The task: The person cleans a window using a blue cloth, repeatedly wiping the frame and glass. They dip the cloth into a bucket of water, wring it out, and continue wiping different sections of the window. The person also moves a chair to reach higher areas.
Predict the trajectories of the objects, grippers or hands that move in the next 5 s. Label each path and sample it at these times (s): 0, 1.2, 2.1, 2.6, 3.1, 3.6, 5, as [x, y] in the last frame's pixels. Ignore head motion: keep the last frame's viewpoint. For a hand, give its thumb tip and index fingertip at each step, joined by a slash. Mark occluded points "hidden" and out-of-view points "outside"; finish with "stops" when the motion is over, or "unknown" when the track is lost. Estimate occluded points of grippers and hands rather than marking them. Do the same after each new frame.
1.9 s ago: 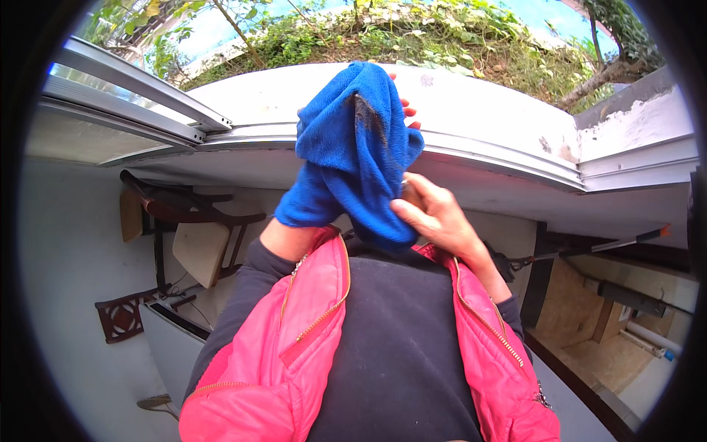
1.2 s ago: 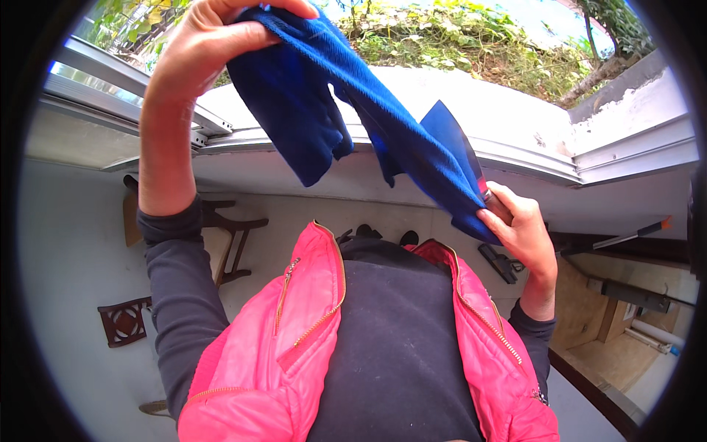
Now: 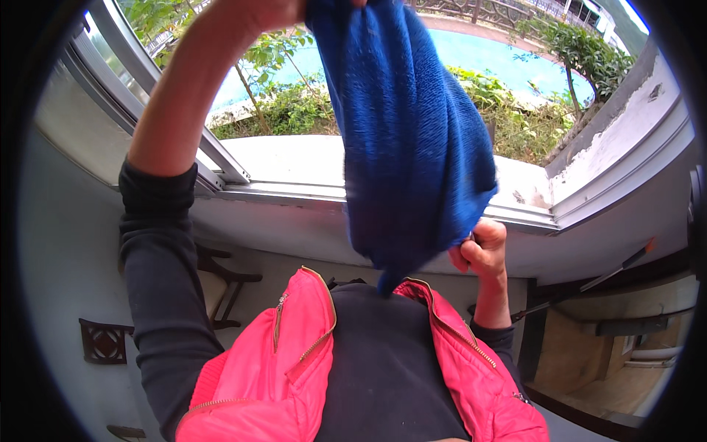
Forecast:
blue cloth: [407, 144] [521, 239] [537, 231] [382, 207] [324, 202] [261, 195] [555, 242]
metal scraper with wooden handle: [473, 236] [538, 271] [552, 230] [401, 190] [343, 192] [272, 189] [572, 244]
left hand: outside [534, 259]/[537, 247] [489, 269]/[495, 268] [414, 249]/[420, 247] [356, 244]/[362, 241] [333, 253]/[339, 251] [398, 264]/[404, 265]
right hand: [460, 242]/[448, 233] [517, 289]/[538, 260] [571, 235]/[566, 221] [427, 198]/[423, 186] [379, 211]/[368, 195] [307, 191]/[298, 181] [582, 252]/[583, 236]

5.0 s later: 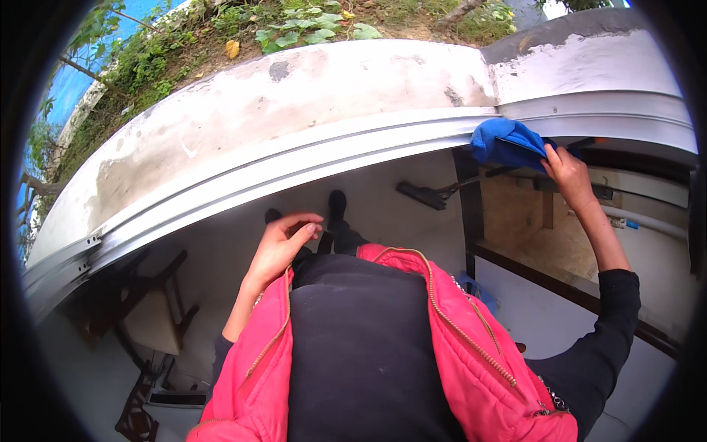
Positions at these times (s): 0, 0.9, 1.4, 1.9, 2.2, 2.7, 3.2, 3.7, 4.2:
blue cloth: [505, 145] [517, 161] [422, 212] [417, 100] [419, 171] [452, 136] [420, 130] [437, 122] [431, 121]
metal scraper with wooden handle: [528, 149] [562, 200] [515, 161] [410, 187] [416, 282] [371, 252] [443, 113] [459, 106] [375, 140]
left hand: [311, 227]/[318, 220] [470, 226]/[474, 170] [384, 97]/[437, 150] [503, 65]/[517, 50] [493, 52]/[469, 25] [480, 156]/[453, 103] [451, 126]/[453, 100] [469, 115]/[469, 86] [473, 111]/[465, 89]
right hand: [541, 159]/[542, 144] [534, 218]/[541, 209] [484, 227]/[457, 202] [382, 243]/[378, 220] [384, 281]/[385, 253] [391, 193]/[392, 160] [419, 229]/[412, 215] [430, 217]/[421, 204] [420, 215]/[411, 204]

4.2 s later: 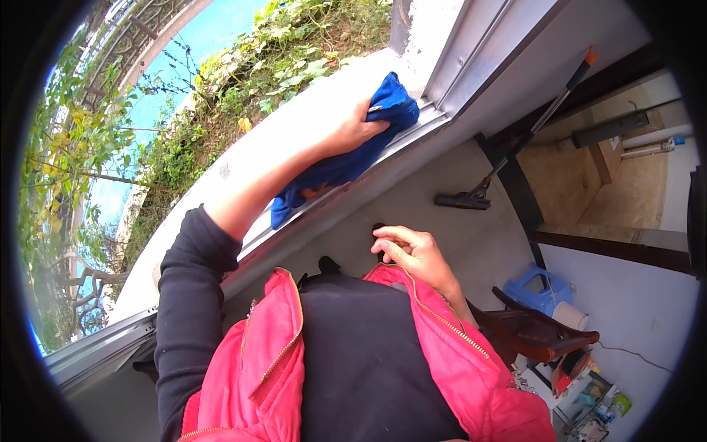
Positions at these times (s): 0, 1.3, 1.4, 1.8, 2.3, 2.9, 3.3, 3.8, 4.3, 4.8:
blue cloth: [362, 149] [228, 247] [220, 259] [354, 157] [150, 320] [260, 209] [177, 292] [158, 316] [199, 273] [178, 301]
metal scraper with wooden handle: [315, 191] [216, 267] [211, 278] [180, 307] [151, 336] [171, 313] [185, 298] [193, 284] [203, 268] [162, 287]
left hand: [395, 118]/[388, 97] [225, 266]/[220, 243] [215, 275]/[207, 258] [341, 171]/[341, 158] [154, 321]/[141, 312] [274, 280]/[270, 239] [224, 329]/[222, 319] [182, 347]/[177, 341] [111, 320]/[97, 329] [110, 321]/[92, 339]
right hand: [380, 243]/[374, 234] [382, 257]/[377, 244] [375, 259]/[368, 247] [344, 268]/[336, 257] [281, 273]/[251, 233] [302, 202]/[243, 195] [202, 276]/[180, 288] [174, 309]/[156, 312] [222, 266]/[193, 263] [175, 292]/[166, 279]

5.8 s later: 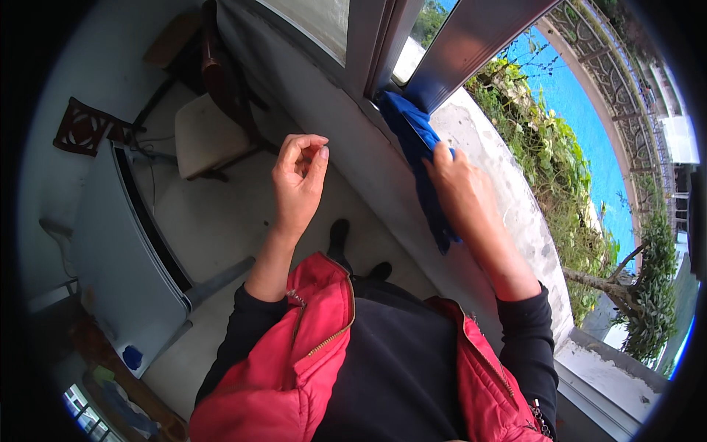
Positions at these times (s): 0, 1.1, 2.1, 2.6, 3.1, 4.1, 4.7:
blue cloth: [415, 144] [410, 154] [478, 202] [456, 211] [452, 185] [422, 172] [459, 225]
metal scraper with wooden handle: [423, 136] [418, 128] [527, 185] [492, 207] [475, 185] [442, 178] [477, 246]
left hand: [325, 150]/[325, 144] [346, 193]/[348, 192] [411, 194]/[427, 158] [425, 165]/[427, 158] [447, 229]/[461, 197] [395, 193]/[411, 170] [440, 255]/[456, 244]
right hand: [428, 168]/[443, 158] [424, 160]/[439, 159] [516, 225]/[503, 208] [480, 252]/[486, 224] [472, 208]/[482, 191] [442, 181]/[454, 177] [480, 263]/[490, 247]

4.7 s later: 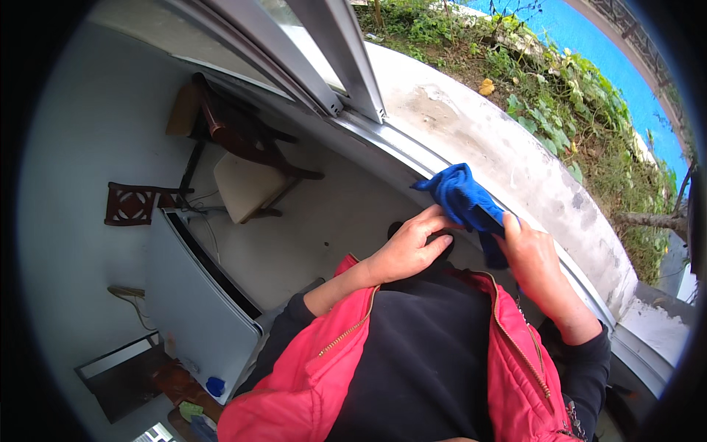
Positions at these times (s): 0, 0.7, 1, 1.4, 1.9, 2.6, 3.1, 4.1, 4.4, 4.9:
blue cloth: [464, 201] [440, 143] [436, 144] [441, 144] [432, 141] [446, 150] [604, 312] [501, 225] [426, 159] [526, 237]
metal scraper with wooden handle: [489, 218] [462, 126] [443, 108] [442, 105] [424, 98] [450, 109] [623, 306] [532, 244] [440, 172] hidden
left hand: [445, 236]/[459, 222] [432, 167]/[432, 141] [429, 170]/[424, 141] [441, 182]/[431, 147] [428, 166]/[420, 138] [458, 262]/[475, 248] [470, 274]/[482, 267] [387, 230]/[400, 224] [316, 137]/[318, 114] [319, 69]/[301, 45]
right hand: [497, 234]/[504, 215] [450, 147]/[456, 147] [431, 125]/[446, 132] [436, 125]/[440, 129] [422, 118]/[434, 124] [451, 136]/[470, 137] [611, 327]/[619, 315] [529, 250]/[532, 222] [473, 192]/[472, 176] [551, 277]/[553, 260]

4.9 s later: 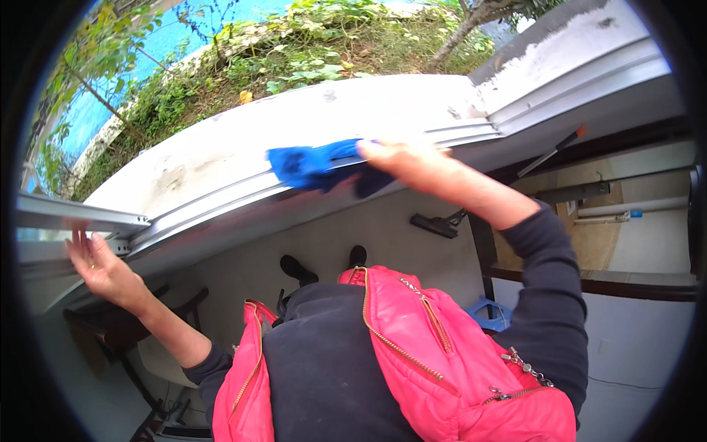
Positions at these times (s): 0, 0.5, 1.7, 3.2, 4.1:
blue cloth: [320, 166] [490, 133] [494, 235] hidden hidden
clear sliding window pane with latch: [72, 219] [76, 207] outside hidden hidden
left hand: [90, 236]/[73, 231] [97, 228]/[80, 221] [489, 114]/[509, 95] unknown
right hand: [375, 162]/[362, 151] [516, 155]/[518, 144] [494, 253]/[494, 253] unknown

